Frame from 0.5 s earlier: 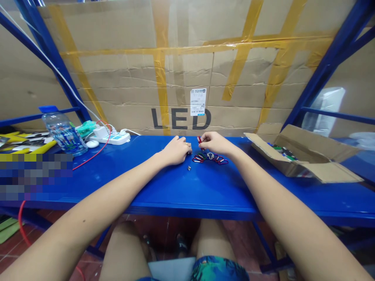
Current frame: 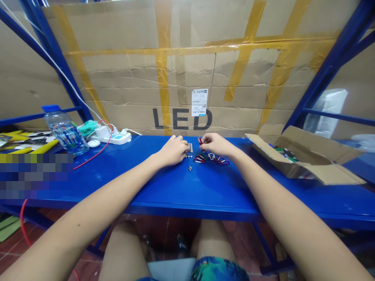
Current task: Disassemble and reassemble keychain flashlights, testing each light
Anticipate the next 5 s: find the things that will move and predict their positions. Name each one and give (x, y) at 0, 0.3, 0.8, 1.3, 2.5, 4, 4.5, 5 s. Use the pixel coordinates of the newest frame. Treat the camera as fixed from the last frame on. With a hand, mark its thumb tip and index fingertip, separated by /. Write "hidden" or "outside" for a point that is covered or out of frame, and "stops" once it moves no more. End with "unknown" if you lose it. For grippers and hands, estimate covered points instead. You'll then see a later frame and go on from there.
left hand: (187, 152)/(188, 155) (187, 154)/(185, 157) (186, 158)/(185, 160) (186, 158)/(184, 160) (191, 143)/(194, 143) (189, 153)/(188, 154) (195, 146)/(196, 147) (192, 155)/(190, 158)

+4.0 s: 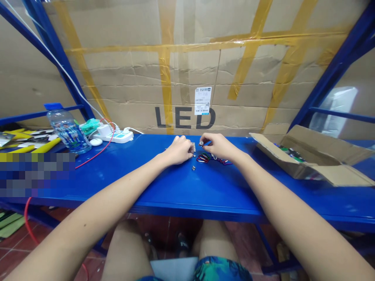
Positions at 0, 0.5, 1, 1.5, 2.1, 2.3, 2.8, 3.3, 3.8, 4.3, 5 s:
red keychain flashlight body: (202, 144) (202, 145) (203, 143) (202, 144) (199, 144) (198, 144) (188, 137) (192, 141) (190, 143) (194, 145) (195, 148)
small silver flashlight end cap: (193, 168) (193, 168) (193, 168) (193, 168) (193, 168) (193, 168) (192, 169) (198, 139) (198, 142) (199, 145) (199, 148)
left hand: (192, 152)/(191, 154) (198, 145)/(200, 147) (195, 154)/(193, 157) (196, 150)/(196, 151) (197, 144)/(197, 142) (196, 144)/(196, 143) (187, 134)/(192, 131) (196, 141)/(198, 141) (196, 144)/(197, 144) (195, 146)/(196, 147) (195, 147)/(195, 148)
right hand: (206, 146)/(201, 145) (205, 148)/(199, 147) (207, 146)/(202, 145) (207, 147)/(200, 147) (201, 148)/(197, 148) (197, 148)/(194, 149) (193, 170)/(195, 171) (198, 137)/(202, 139) (198, 143)/(200, 146) (199, 146)/(203, 152) (198, 147)/(205, 154)

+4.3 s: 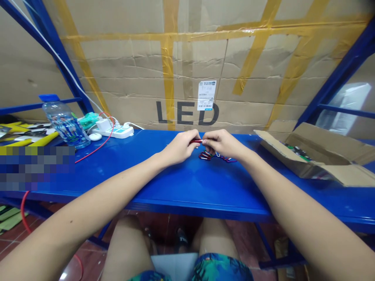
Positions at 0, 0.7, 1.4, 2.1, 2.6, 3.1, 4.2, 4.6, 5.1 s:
red keychain flashlight body: (196, 141) (197, 144) (198, 144) (199, 143) (194, 139) (194, 138) (192, 139) (195, 138) (192, 135)
red carabiner clip: (206, 155) (206, 155) (206, 155) (206, 155) (206, 155) (202, 155) (201, 136) (202, 136) (203, 134)
left hand: (198, 142)/(198, 143) (198, 143)/(198, 144) (198, 143)/(196, 143) (198, 144)/(195, 146) (194, 140)/(194, 141) (195, 140)/(195, 141) (198, 140)/(196, 139) (198, 139)/(198, 137) (194, 136)/(194, 135)
right hand: (202, 142)/(206, 149) (201, 143)/(208, 151) (200, 143)/(209, 151) (202, 143)/(206, 149) (203, 151)/(206, 155) (203, 156)/(204, 157) (202, 134)/(202, 135) (204, 136)/(202, 134) (208, 136)/(204, 135)

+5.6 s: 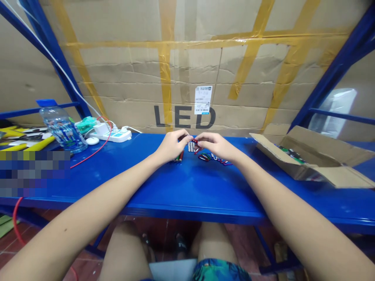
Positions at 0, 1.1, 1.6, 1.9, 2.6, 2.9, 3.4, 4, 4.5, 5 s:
left hand: (192, 136)/(190, 142) (170, 115)/(189, 124) (170, 115)/(189, 127) (168, 114)/(188, 127) (169, 114)/(188, 127) (168, 115)/(187, 126) (167, 115)/(187, 126) (167, 114)/(187, 126) (167, 113)/(184, 125) (165, 127)/(166, 134)
right hand: (197, 144)/(195, 143) (198, 143)/(196, 147) (198, 144)/(194, 147) (198, 143)/(196, 148) (199, 142)/(195, 147) (200, 137)/(200, 144) (199, 136)/(200, 144) (198, 137)/(200, 144) (201, 135)/(201, 141) (194, 137)/(194, 140)

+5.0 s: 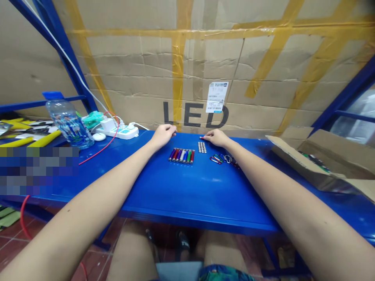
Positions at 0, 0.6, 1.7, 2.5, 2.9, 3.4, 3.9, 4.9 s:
red keychain flashlight body: (192, 156) (192, 156) (192, 156) (192, 156) (192, 156) (195, 157) (205, 153) (224, 145)
small silver flashlight end cap: (192, 162) (192, 162) (192, 162) (192, 162) (192, 162) (194, 159) (197, 155) hidden
left hand: (176, 125)/(177, 132) (175, 138)/(176, 143) (175, 139)/(176, 143) (181, 138)/(182, 141) (193, 146)/(195, 148) (196, 150)/(194, 153) (198, 153)/(197, 154) (199, 153)/(206, 158)
right hand: (205, 137)/(204, 139) (206, 140)/(202, 139) (205, 140)/(201, 139) (208, 137)/(204, 137) (201, 156)/(193, 157) (197, 157)/(193, 160) (209, 158)/(207, 157) (228, 150)/(223, 146)

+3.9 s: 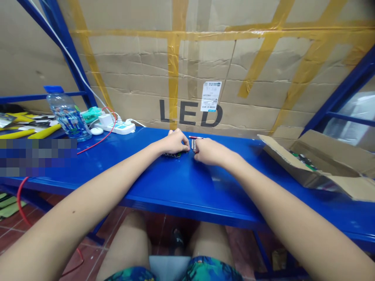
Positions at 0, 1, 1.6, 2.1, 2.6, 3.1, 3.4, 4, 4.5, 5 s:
red keychain flashlight body: (195, 149) (213, 141) (211, 143) stops
small silver flashlight end cap: (189, 151) hidden (198, 154) (198, 154) (198, 154) (198, 154) (198, 154) (198, 154) hidden hidden
left hand: (189, 149)/(188, 150) (190, 149)/(197, 154) (194, 150)/(192, 153) (193, 150)/(191, 152) (208, 141)/(207, 142) (202, 141)/(202, 141) (196, 151)/(195, 154) (205, 141)/(203, 142) (205, 142)/(206, 144) (198, 151)/(197, 155)
right hand: (199, 153)/(197, 152) (218, 146)/(213, 143) (214, 149)/(210, 145) (212, 149)/(205, 146) stops

